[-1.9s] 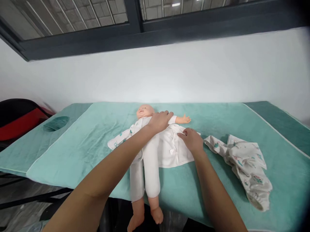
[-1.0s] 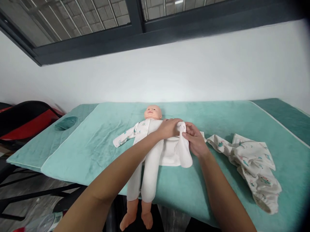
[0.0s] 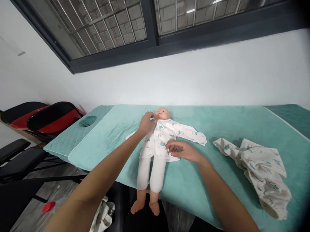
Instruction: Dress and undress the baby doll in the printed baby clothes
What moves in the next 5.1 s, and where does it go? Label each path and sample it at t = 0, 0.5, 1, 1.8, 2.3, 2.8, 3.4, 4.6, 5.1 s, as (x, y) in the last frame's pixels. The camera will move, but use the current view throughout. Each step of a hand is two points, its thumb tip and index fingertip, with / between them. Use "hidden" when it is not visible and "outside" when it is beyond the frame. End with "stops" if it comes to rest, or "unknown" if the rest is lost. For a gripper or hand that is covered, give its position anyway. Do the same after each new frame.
baby doll: (157, 147) (158, 148) (169, 134) (172, 137) stops
printed baby shirt: (162, 137) (161, 137) (168, 126) (167, 126) (171, 127) stops
printed baby pants: (261, 170) (261, 170) (261, 170) (261, 170) (261, 170) (261, 170) (261, 170) (153, 148) (139, 180)
left hand: (153, 120)/(155, 118) (149, 131)/(151, 135) unknown
right hand: (170, 154)/(165, 148) (177, 137)/(176, 139) (181, 129)/(182, 122) (187, 125)/(189, 130) (200, 123)/(205, 123) (210, 122)/(211, 122) (205, 144)/(210, 135) (134, 175)/(134, 150) unknown

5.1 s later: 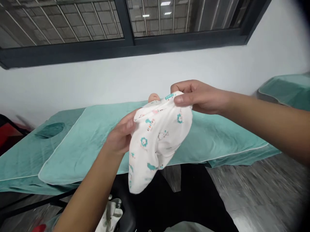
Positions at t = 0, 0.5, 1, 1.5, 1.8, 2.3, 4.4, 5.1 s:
printed baby pants: (157, 135) (153, 121) (153, 140) (154, 127) (159, 132) (157, 128) (151, 147) (159, 147)
left hand: (138, 121)/(152, 115) (141, 105)/(139, 101) (130, 91)/(132, 80) (136, 93)/(142, 96) (152, 110)/(154, 104) (150, 112)/(153, 115) (156, 126)/(154, 121) (162, 132)/(163, 127)
right hand: (173, 102)/(181, 104) (180, 136)/(180, 132) (153, 96)/(158, 104) (157, 119)/(161, 119) (150, 89)/(150, 101) (162, 99)/(154, 104) unknown

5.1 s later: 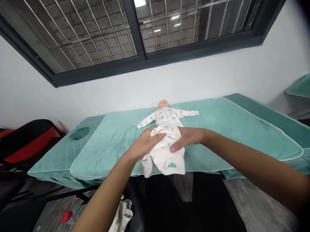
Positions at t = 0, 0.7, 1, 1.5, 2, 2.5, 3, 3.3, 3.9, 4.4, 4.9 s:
printed baby pants: (166, 150) (176, 160) (178, 158) (175, 146) (183, 145) (181, 142) (177, 137) (174, 134) (172, 129) (171, 131) (169, 132)
left hand: (167, 136)/(169, 132) (179, 151)/(180, 150) (179, 149)/(181, 146) (174, 134)/(174, 134) (180, 142)/(179, 139) (177, 135)/(175, 133) (176, 122)/(174, 122) (166, 119)/(166, 123) (166, 127)/(166, 125) (163, 122)/(164, 125) (160, 122)/(163, 123)
right hand: (175, 147)/(169, 146) (182, 150)/(183, 152) (184, 148)/(185, 151) (181, 134)/(182, 135) (186, 135)/(186, 133) (187, 128)/(186, 127) (187, 126)/(186, 124) (182, 122)/(179, 122) (170, 116)/(167, 121) (168, 125)/(167, 127) (172, 133)/(166, 131)

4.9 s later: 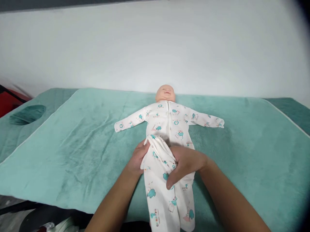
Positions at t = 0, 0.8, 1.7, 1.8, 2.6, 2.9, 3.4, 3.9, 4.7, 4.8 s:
printed baby shirt: (168, 119) (168, 119) (168, 119) (168, 119) (168, 119) (168, 119) (168, 119) (168, 119) (184, 127) (184, 121)
printed baby pants: (166, 177) (162, 176) (163, 177) (168, 171) (169, 185) (170, 199) (169, 194) (166, 186) stops
left hand: (152, 142)/(158, 142) (156, 149)/(160, 144) (153, 149)/(157, 149) (154, 159)/(161, 152) (160, 198)/(160, 182) outside/(149, 212) (149, 205)/(152, 190) (149, 147)/(145, 150) (110, 140)/(108, 143) (113, 145)/(111, 147)
right hand: (172, 188)/(160, 170) (171, 189)/(160, 174) (165, 186)/(158, 176) (167, 171)/(158, 162) (162, 191)/(160, 180) (168, 192)/(167, 187) (169, 202)/(177, 182) (189, 156)/(181, 159) (216, 128)/(220, 135) (217, 132)/(221, 138)

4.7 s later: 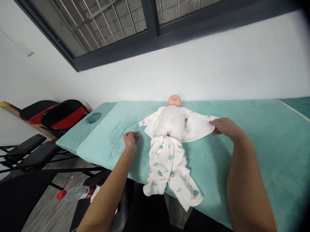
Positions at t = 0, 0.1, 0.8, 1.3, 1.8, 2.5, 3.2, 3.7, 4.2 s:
printed baby shirt: (186, 124) (186, 118) stops
printed baby pants: (170, 166) (170, 166) (167, 167) (169, 166) (171, 165) (171, 157) (172, 156) (174, 156) (177, 157)
left hand: (135, 129)/(134, 131) (137, 131)/(136, 133) (154, 140)/(153, 137) (157, 132)/(158, 138) (159, 139)/(158, 139) (163, 117)/(161, 119) (157, 129)/(159, 127) (157, 127)/(155, 127) (159, 128)/(156, 125)
right hand: (208, 122)/(211, 128) (211, 127)/(215, 131) (166, 143)/(170, 145) (173, 140)/(176, 139) (177, 131)/(175, 129) (178, 115)/(176, 115) (181, 130)/(182, 131) (182, 126)/(186, 126) (184, 126)/(186, 123)

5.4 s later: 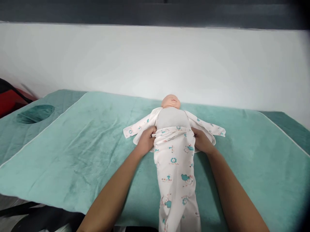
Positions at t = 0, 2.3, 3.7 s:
printed baby pants: (176, 174) (178, 166) (169, 167)
left hand: (156, 137)/(153, 137) (160, 134)/(162, 127) (161, 128)/(161, 121)
right hand: (187, 138)/(182, 136) (185, 126)/(183, 123) (181, 132)/(178, 125)

